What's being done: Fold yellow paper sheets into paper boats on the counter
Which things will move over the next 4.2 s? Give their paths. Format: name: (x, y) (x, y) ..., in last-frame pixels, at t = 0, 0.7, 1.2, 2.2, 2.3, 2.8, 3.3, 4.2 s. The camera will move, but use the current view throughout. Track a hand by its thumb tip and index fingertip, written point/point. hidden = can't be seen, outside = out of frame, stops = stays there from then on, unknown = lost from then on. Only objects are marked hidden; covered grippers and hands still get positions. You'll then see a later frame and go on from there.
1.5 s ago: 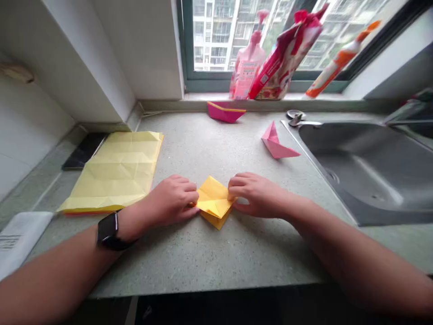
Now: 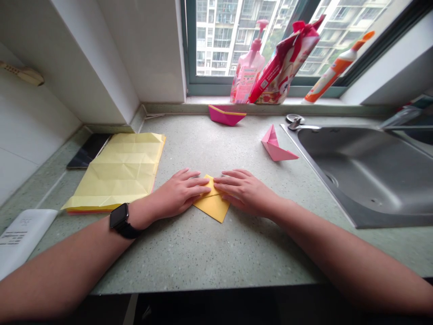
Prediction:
yellow folded origami paper boat: (213, 199) (213, 191) stops
left hand: (200, 196)/(211, 192) (198, 194)/(213, 189) (203, 204)/(212, 190) (203, 205)/(211, 192) (203, 207)/(213, 191) (206, 209)/(215, 191) (206, 210)/(206, 199) (201, 208)/(196, 207)
right hand: (223, 194)/(212, 188) (221, 198)/(209, 192) (228, 184)/(224, 186) (225, 190)/(215, 185) (222, 196)/(211, 192) stops

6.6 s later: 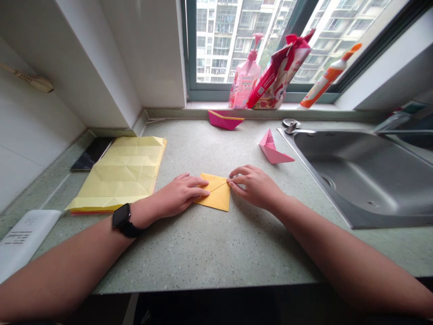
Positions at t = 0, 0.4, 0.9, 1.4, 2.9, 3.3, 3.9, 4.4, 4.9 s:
yellow folded origami paper boat: (214, 191) (214, 191) (214, 188) (216, 182) (208, 187) stops
left hand: (201, 197)/(210, 198) (200, 197)/(206, 194) (202, 200)/(203, 198) (206, 207)/(208, 187) (207, 217)/(208, 194) (205, 197)/(205, 194) (199, 194)/(205, 193) (201, 191)/(204, 186) (199, 188)/(201, 180)
right hand: (230, 184)/(227, 188) (231, 183)/(227, 187) (237, 184)/(221, 177) (232, 180)/(225, 182) (224, 194)/(210, 188) (219, 197)/(212, 186) (222, 194)/(216, 192) (221, 197)/(223, 199) (221, 190)/(224, 194)

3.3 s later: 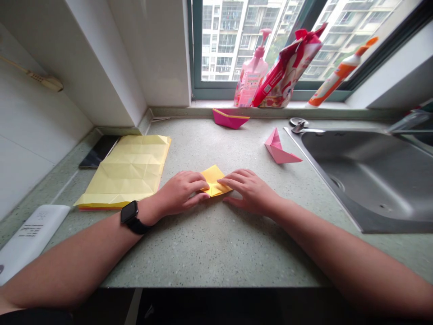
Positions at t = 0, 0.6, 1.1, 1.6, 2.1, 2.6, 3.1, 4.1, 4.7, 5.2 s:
left hand: (209, 196)/(209, 193) (203, 192)/(209, 192) (205, 190)/(208, 185) (203, 187)/(206, 179) (203, 188)/(208, 176) (208, 198)/(221, 197) (210, 213)/(225, 194) (213, 214)/(223, 196) (214, 215)/(221, 196) (216, 216)/(223, 196)
right hand: (224, 196)/(216, 185) (226, 193)/(220, 191) (225, 196)/(227, 199) (225, 189)/(228, 193) (224, 187)/(228, 186) (222, 188)/(219, 186) (227, 192)/(222, 194) (233, 195)/(229, 199) (244, 190)/(245, 197) (237, 192)/(235, 197)

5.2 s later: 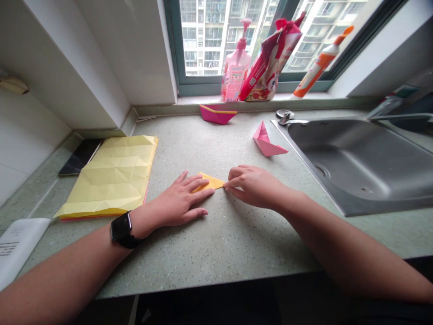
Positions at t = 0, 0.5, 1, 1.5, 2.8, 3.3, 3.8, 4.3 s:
left hand: (208, 213)/(214, 193) (204, 209)/(209, 197) (201, 207)/(208, 196) (197, 206)/(198, 203) (200, 212)/(205, 199) (201, 212)/(210, 193) (200, 211)/(209, 196) (200, 211)/(209, 197)
right hand: (227, 188)/(226, 193) (221, 190)/(218, 194) (216, 198)/(206, 194) (215, 199)/(206, 195) (217, 199)/(206, 195) (216, 198)/(206, 196) (222, 192)/(220, 195) (227, 190)/(228, 195)

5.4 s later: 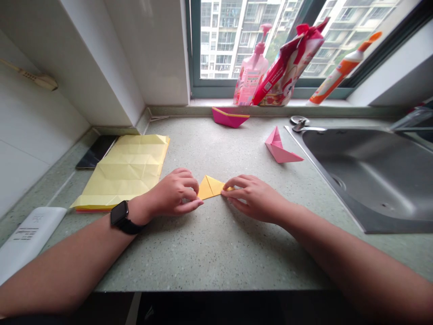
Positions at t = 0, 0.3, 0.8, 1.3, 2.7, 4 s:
yellow folded origami paper boat: (211, 188) (210, 187) (211, 186) (214, 182) (220, 192) (216, 190)
left hand: (203, 200)/(194, 207) (203, 196)/(195, 200) (202, 197)/(198, 188) (202, 191)/(204, 186) (212, 204)/(215, 186) (209, 197)/(212, 185)
right hand: (227, 199)/(219, 199) (228, 198)/(220, 199) (228, 187)/(223, 175) (228, 189)/(228, 192) (219, 208)/(215, 173) (223, 197)/(219, 173)

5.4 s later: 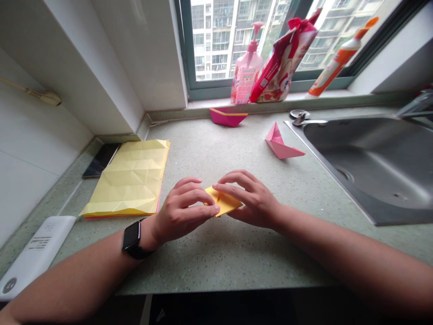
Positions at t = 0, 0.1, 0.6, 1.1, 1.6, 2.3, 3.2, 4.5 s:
yellow folded origami paper boat: (222, 201) (223, 202) (224, 195) (219, 197) (216, 196) (215, 194) (216, 191) (210, 170)
left hand: (216, 210)/(220, 215) (216, 214)/(220, 217) (209, 204)/(212, 206) (212, 200)/(214, 199) (208, 196)/(210, 198) (209, 197)/(209, 199) (215, 198)/(216, 196) (177, 160)/(177, 163)
right hand: (220, 206)/(211, 191) (221, 202)/(212, 189) (230, 191)/(224, 187) (226, 195)/(222, 194) (228, 193)/(227, 193) (222, 201)/(217, 192) (223, 194)/(221, 196) (243, 174)/(243, 176)

